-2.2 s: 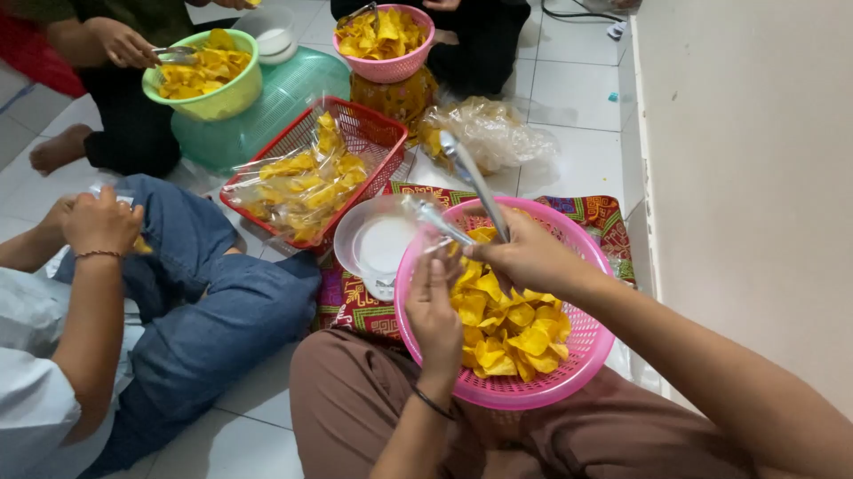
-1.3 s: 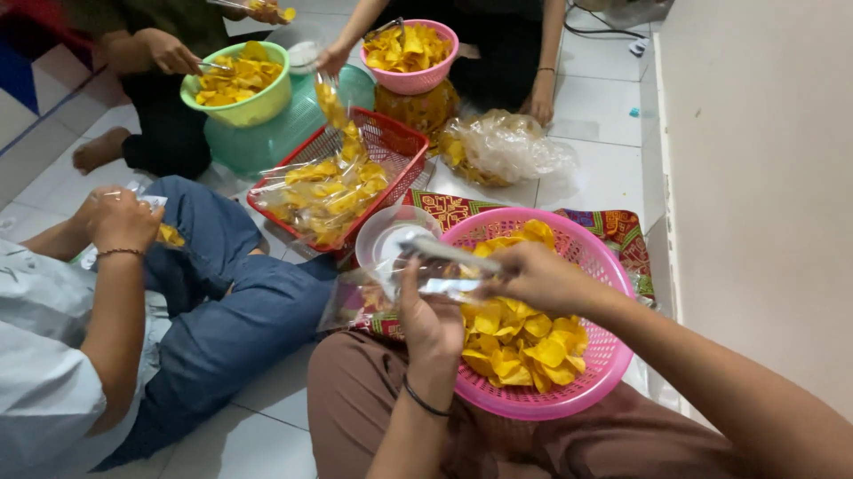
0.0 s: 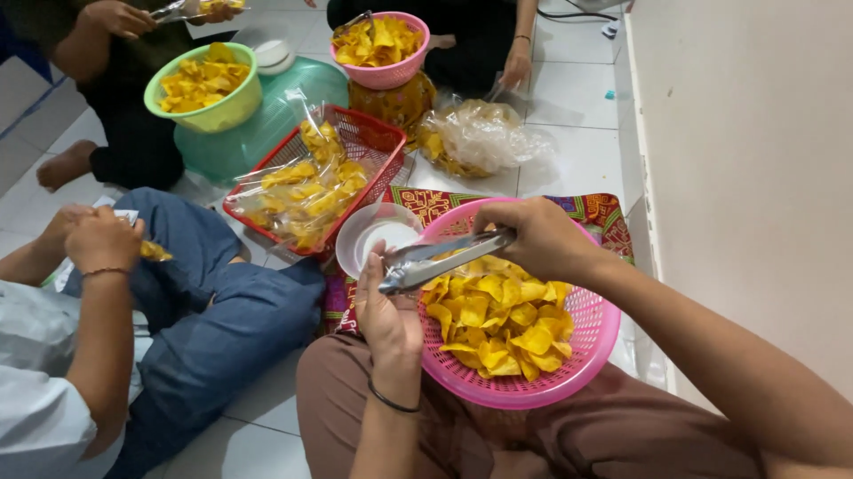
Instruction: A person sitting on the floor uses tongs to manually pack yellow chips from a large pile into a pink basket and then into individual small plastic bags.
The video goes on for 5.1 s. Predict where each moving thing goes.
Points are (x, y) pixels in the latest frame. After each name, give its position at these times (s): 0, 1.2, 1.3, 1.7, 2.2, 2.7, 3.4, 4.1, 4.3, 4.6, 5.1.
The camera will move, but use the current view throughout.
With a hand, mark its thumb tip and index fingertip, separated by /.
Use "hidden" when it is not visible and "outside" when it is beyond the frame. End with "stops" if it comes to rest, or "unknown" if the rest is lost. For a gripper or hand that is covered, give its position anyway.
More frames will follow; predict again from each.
metal tongs: (446, 258) (455, 238) (455, 264) (490, 173) (505, 254) (508, 230) (569, 236) (584, 177) (593, 162) (590, 152) (592, 167)
small clear plastic bag: (420, 266) (428, 249) (429, 272) (456, 234) (358, 254) (410, 255) (424, 272) (454, 258) (465, 257) (455, 266) (437, 263)
yellow chip: hidden hidden hidden hidden hidden hidden hidden (509, 226) (500, 215) (496, 216) (519, 265)
left hand: (368, 257)/(377, 247) (441, 276)/(371, 265) (502, 300)/(440, 259) (437, 273)/(426, 279) (409, 259)/(406, 251) (443, 272)/(431, 257) (447, 276)/(430, 254) (470, 285)/(459, 278) (475, 289)/(459, 276) (473, 288)/(445, 272) (453, 284)/(429, 275)
right hand: (487, 251)/(478, 235) (511, 238)/(500, 216) (509, 259)/(492, 245) (535, 204)/(508, 187) (513, 254)/(525, 245) (500, 228)/(530, 229) (573, 239)/(564, 222) (595, 188)/(576, 175) (611, 177)/(590, 155) (616, 151)/(593, 134) (610, 165)/(596, 150)

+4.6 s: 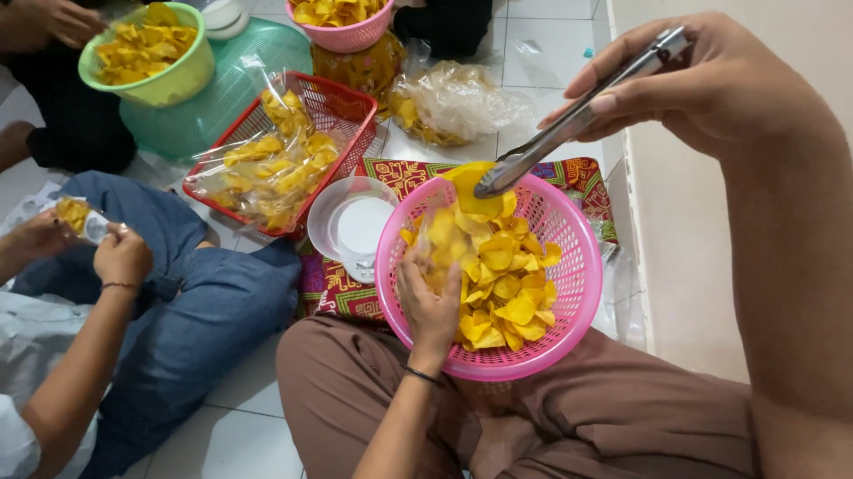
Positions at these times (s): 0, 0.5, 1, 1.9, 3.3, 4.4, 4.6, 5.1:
metal tongs: (581, 113) (581, 130) (519, 206) (588, 126) (496, 205) (467, 197) (462, 195) (470, 182)
small clear plastic bag: (439, 242) (420, 241) (425, 241) (431, 244) (451, 251) (424, 235) (415, 235) (423, 228)
yellow chip: (480, 188) (505, 238) hidden hidden hidden hidden hidden hidden
yellow chip: hidden hidden hidden (467, 206) (450, 276) (386, 252) (374, 254) (369, 253)
left hand: (458, 265)/(428, 250) (437, 261)/(412, 254) (447, 261)/(419, 255) (454, 268)/(407, 238) (478, 272)/(431, 240) (393, 237)/(397, 210) (383, 239)/(383, 209) (384, 238)/(381, 203)
right hand: (610, 110)/(584, 92) (602, 127)/(586, 111) (523, 214)/(512, 198) (591, 153)/(580, 104) (504, 214)/(494, 181) (480, 201)/(474, 176) (486, 199)/(485, 170) (498, 180)/(500, 162)

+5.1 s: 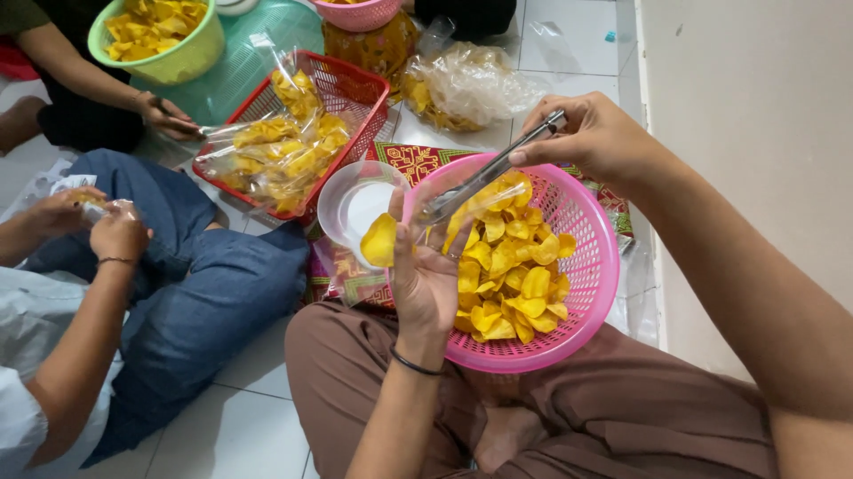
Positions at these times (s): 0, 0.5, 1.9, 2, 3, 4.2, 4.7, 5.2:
metal tongs: (488, 169) (481, 181) (524, 214) (525, 232) (644, 148) (509, 205) (536, 204) (519, 206)
small clear plastic bag: (437, 217) (438, 219) (489, 244) (489, 251) (429, 218) (402, 212) stops
yellow chip: (381, 241) (391, 242) hidden hidden (434, 255) (410, 249) stops
left hand: (397, 226)/(394, 189) (411, 229)/(408, 196) (528, 269)/(444, 212) (517, 267)/(458, 219) (453, 248)/(430, 229) (430, 244)/(416, 226) stops
right hand: (518, 168)/(520, 149) (497, 181)/(502, 164) (541, 235)/(542, 207) (546, 253)/(538, 217) (658, 138)/(669, 128) (508, 216)/(509, 212) (531, 231)/(540, 215) (518, 240)/(534, 221)

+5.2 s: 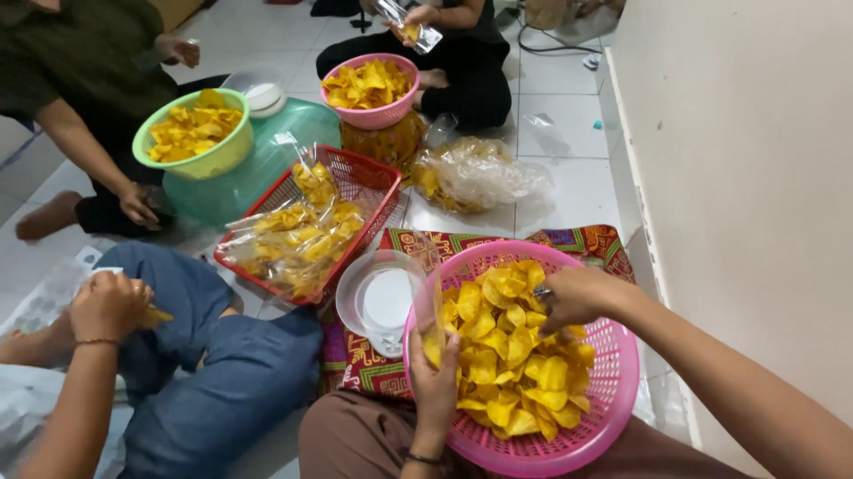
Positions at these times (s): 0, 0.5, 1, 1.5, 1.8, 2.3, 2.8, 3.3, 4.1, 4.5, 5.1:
metal tongs: (544, 301) (518, 323) (523, 309) (543, 280) (526, 297) (528, 292) (498, 323) (602, 219) (579, 231) (586, 228) (616, 204)
small clear plastic bag: (428, 309) (433, 307) (424, 309) (421, 312) (422, 312) (422, 311) (423, 307) (436, 311) (464, 311) stops
yellow chip: hidden hidden hidden hidden hidden hidden hidden (484, 219) (470, 237) (473, 237) hidden
left hand: (454, 339)/(441, 320) (458, 338)/(445, 319) (450, 341)/(435, 321) (449, 342)/(425, 313) (450, 340)/(432, 316) (447, 336)/(432, 318) (449, 335)/(438, 320) (453, 335)/(435, 314) (472, 343)/(448, 316) stops
right hand: (546, 337)/(560, 316) (502, 350)/(516, 333) (510, 327)/(516, 329) (515, 297)/(517, 278) (513, 311)/(510, 295) (510, 313)/(507, 288) (482, 343)/(473, 322) (567, 230)/(554, 206) (561, 238)/(542, 220) (562, 235)/(545, 218) (582, 218)/(571, 205)

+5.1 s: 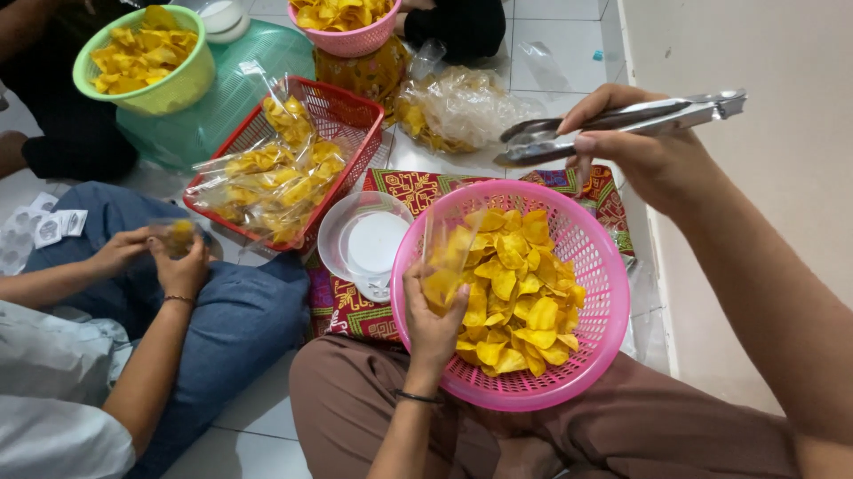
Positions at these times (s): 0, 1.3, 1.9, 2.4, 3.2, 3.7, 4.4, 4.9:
metal tongs: (620, 128) (564, 202) (698, 86) (635, 126) (584, 175) (614, 138) (598, 159) (637, 114)
small clear plastic bag: (449, 255) (437, 248) (468, 245) (472, 245) (474, 252) (473, 231) (463, 241) (443, 239)
yellow chip: hidden hidden (535, 141) (519, 182) (495, 229) (484, 224) (468, 241) hidden
left hand: (465, 290)/(432, 265) (457, 289)/(410, 254) (473, 290)/(435, 252) (475, 289)/(436, 253) (482, 295)/(447, 252) (396, 280)/(421, 255) (416, 273)/(431, 250) (395, 274)/(416, 253)
right hand: (582, 146)/(569, 132) (547, 220)/(545, 209) (624, 111)/(620, 98) (578, 165)/(573, 155) (547, 215)/(533, 190) (559, 175)/(548, 157) (570, 190)/(553, 183) (614, 118)/(600, 118)

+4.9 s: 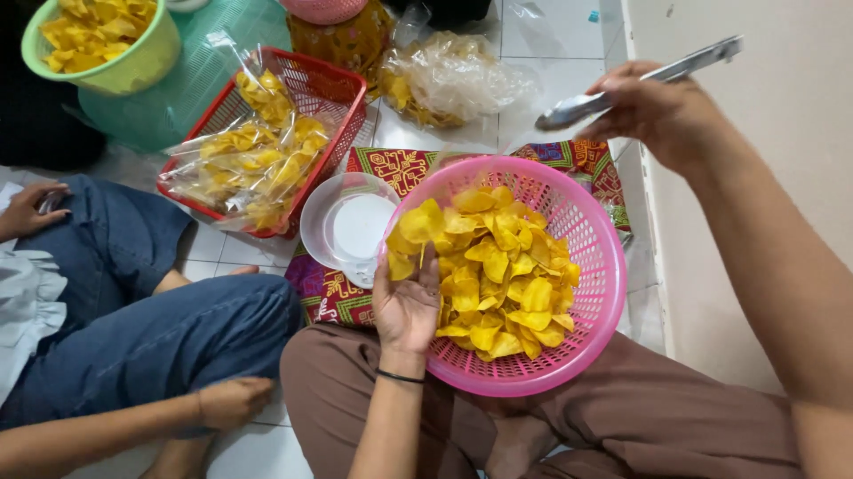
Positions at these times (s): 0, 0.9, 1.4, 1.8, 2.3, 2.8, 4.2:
metal tongs: (640, 84) (543, 183) (540, 183) (539, 183) (540, 186) (553, 165) (663, 85)
small clear plastic bag: (433, 224) (440, 214) (443, 215) (445, 216) (436, 221) (438, 221) (476, 221)
left hand: (384, 261)/(406, 238) (394, 258)/(409, 235) (397, 258)/(414, 239) (400, 259)/(413, 239) (389, 255)/(406, 244) (391, 258)/(409, 245) (416, 259)/(437, 232)
right hand: (614, 89)/(599, 90) (522, 207)/(522, 207) (518, 202)/(525, 207) (520, 205)/(524, 206) (524, 208)/(523, 200) (524, 179)/(524, 176) (606, 133)/(596, 141)

